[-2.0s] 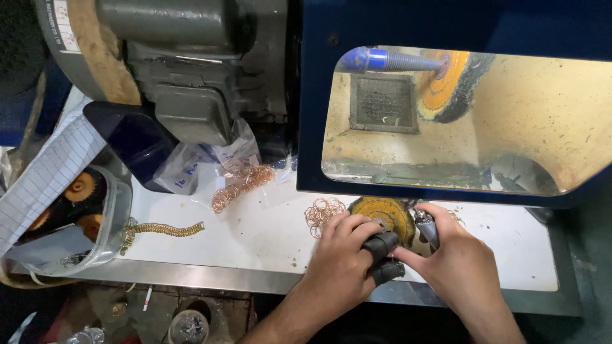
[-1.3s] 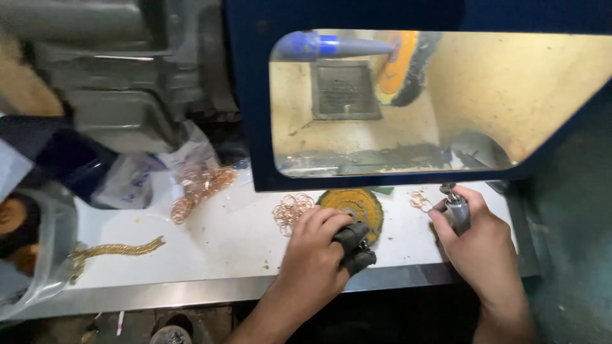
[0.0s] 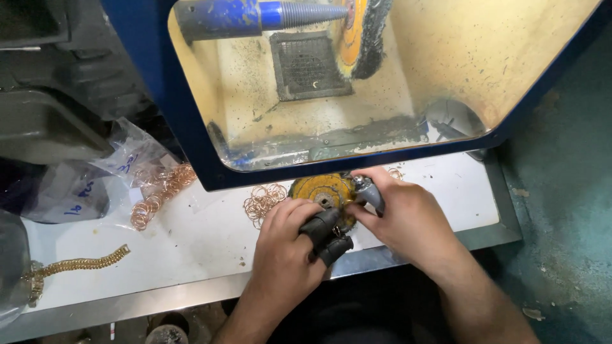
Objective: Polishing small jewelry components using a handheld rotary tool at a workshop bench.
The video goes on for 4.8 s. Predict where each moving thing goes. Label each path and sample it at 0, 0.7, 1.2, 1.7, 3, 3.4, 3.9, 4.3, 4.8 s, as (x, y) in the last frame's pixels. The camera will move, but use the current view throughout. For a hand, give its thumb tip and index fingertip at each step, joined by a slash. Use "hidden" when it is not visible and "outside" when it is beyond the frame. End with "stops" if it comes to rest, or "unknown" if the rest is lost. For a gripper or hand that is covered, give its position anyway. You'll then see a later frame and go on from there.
grey handheld rotary tool: (369, 194) (389, 195) (378, 201) (380, 195) (362, 193) (391, 202) (380, 204) (385, 223) (384, 220)
left hand: (338, 240)/(326, 216) (343, 239)/(328, 215) (328, 240)/(323, 217) (339, 241)/(327, 218) (340, 241)/(323, 222) (326, 246)/(328, 222) (338, 244)/(325, 229) (326, 243)/(329, 225) (328, 243)/(329, 219)
right hand: (349, 209)/(355, 178) (371, 204)/(373, 174) (363, 213)/(364, 178) (361, 209)/(369, 175) (341, 229)/(356, 172) (357, 229)/(377, 184) (347, 235)/(366, 184) (354, 243)/(367, 208) (363, 233)/(367, 206)

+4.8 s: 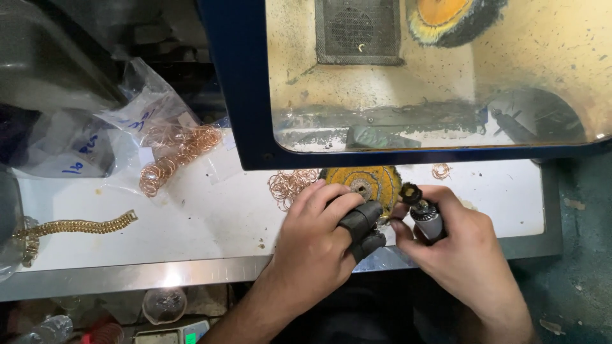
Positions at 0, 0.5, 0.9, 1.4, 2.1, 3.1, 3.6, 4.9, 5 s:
grey handheld rotary tool: (427, 220) (431, 210) (415, 200) (408, 196) (428, 201) (431, 198) (450, 196) (444, 200) (445, 207)
left hand: (362, 238)/(368, 211) (360, 238)/(363, 214) (383, 243)/(365, 214) (387, 245)/(363, 212) (370, 241)/(362, 224) (374, 237)/(362, 224) (372, 240)/(361, 218) (380, 239)/(359, 224) (377, 237)/(360, 222)
right hand: (399, 229)/(409, 200) (390, 221)/(422, 191) (378, 217)/(412, 176) (374, 218)/(401, 171) (384, 228)/(415, 181) (387, 231)/(425, 173) (438, 205)/(465, 184) (435, 210)/(446, 183) (442, 214)/(450, 194)

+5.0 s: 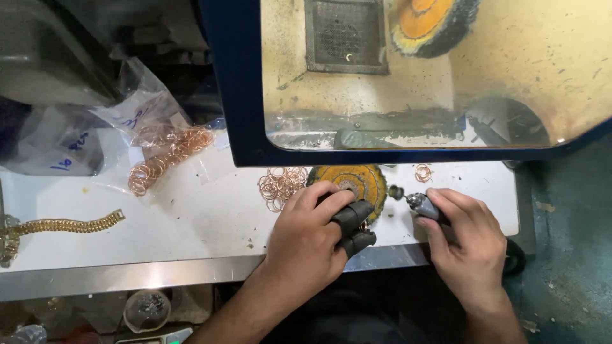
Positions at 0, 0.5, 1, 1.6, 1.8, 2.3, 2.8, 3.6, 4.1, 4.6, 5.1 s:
grey handheld rotary tool: (427, 207) (404, 224) stops
left hand: (363, 236)/(347, 222) (369, 237)/(354, 216) (369, 237)/(357, 209) (361, 238)/(357, 216) (360, 237)/(357, 215) (360, 238)/(352, 221) (366, 238)/(358, 214) (365, 237)/(362, 214) (355, 233)/(355, 215) (365, 236)/(362, 211) (369, 238)/(362, 212)
right hand: (425, 214)/(432, 195) (386, 229)/(396, 209) (381, 232)/(392, 209) (384, 236)/(393, 211) (384, 234)/(393, 210) (381, 231)/(392, 208) (386, 236)/(393, 211) (385, 237)/(395, 212) (383, 232)/(392, 210) stops

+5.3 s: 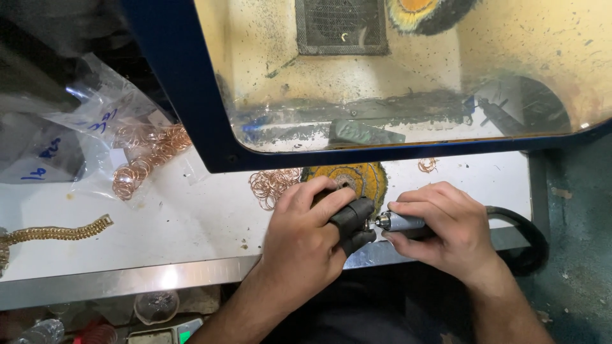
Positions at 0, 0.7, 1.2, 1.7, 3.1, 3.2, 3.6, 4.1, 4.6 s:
left hand: (364, 235)/(362, 207) (367, 234)/(360, 209) (358, 233)/(361, 210) (363, 234)/(362, 208) (355, 234)/(354, 214) (348, 233)/(351, 220) (361, 231)/(363, 206) (364, 231)/(363, 206) (357, 232)/(361, 209)

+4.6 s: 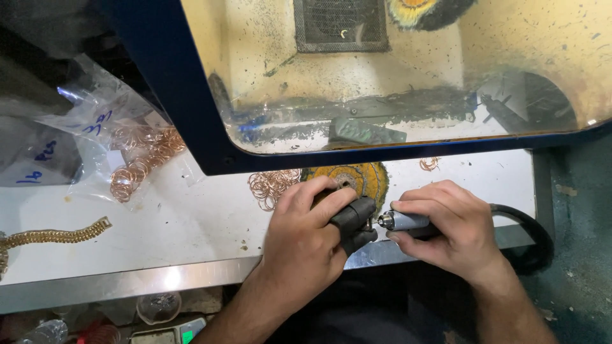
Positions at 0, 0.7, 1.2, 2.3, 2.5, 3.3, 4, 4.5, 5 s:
grey handheld rotary tool: (408, 222) (409, 222) (429, 216) (454, 201) (454, 201) (453, 200) (454, 200) (455, 199) (516, 189)
left hand: (358, 232)/(361, 208) (354, 232)/(362, 208) (363, 232)/(354, 215) (355, 236)/(350, 223) (363, 234)/(350, 225) (321, 222)/(291, 181) (343, 254)/(340, 257) (287, 244)/(295, 240) (294, 264)/(278, 274)
right hand: (388, 232)/(397, 204) (388, 233)/(397, 206) (408, 222)/(421, 200) (432, 200)/(454, 186) (432, 199)/(453, 186) (433, 199)/(455, 186) (432, 198)/(455, 185) (432, 198)/(454, 183) (492, 183)/(515, 171)

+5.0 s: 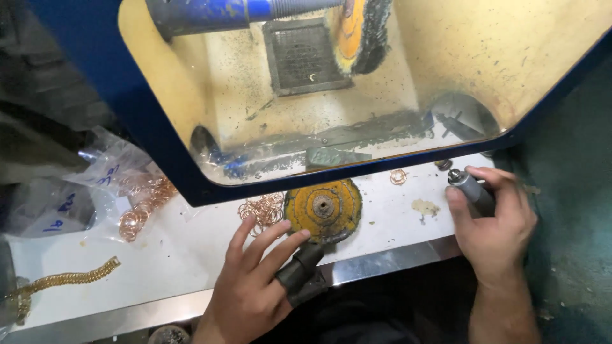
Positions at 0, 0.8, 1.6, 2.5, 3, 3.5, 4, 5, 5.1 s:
grey handheld rotary tool: (473, 191) (438, 182) (411, 209) (371, 201) (384, 199) (408, 196) (428, 179) stops
small copper ring: hidden (399, 183) (399, 183) (362, 216) (343, 234) (344, 235) (342, 236) (346, 234) (346, 233)
left hand: (281, 280)/(269, 291) (288, 275)/(275, 279) (314, 279)/(307, 248) (330, 265)/(342, 237) (346, 262)/(323, 214) (352, 248)/(337, 220) (353, 249)/(334, 222) (349, 250)/(329, 228) (347, 251)/(327, 228)
right hand: (452, 188)/(470, 176) (411, 189)/(439, 189) (389, 215)/(384, 188) (349, 227)/(352, 177) (353, 232)/(366, 178) (374, 209)/(395, 177) (405, 185)/(424, 170) (401, 192)/(423, 173) (402, 191)/(426, 174)

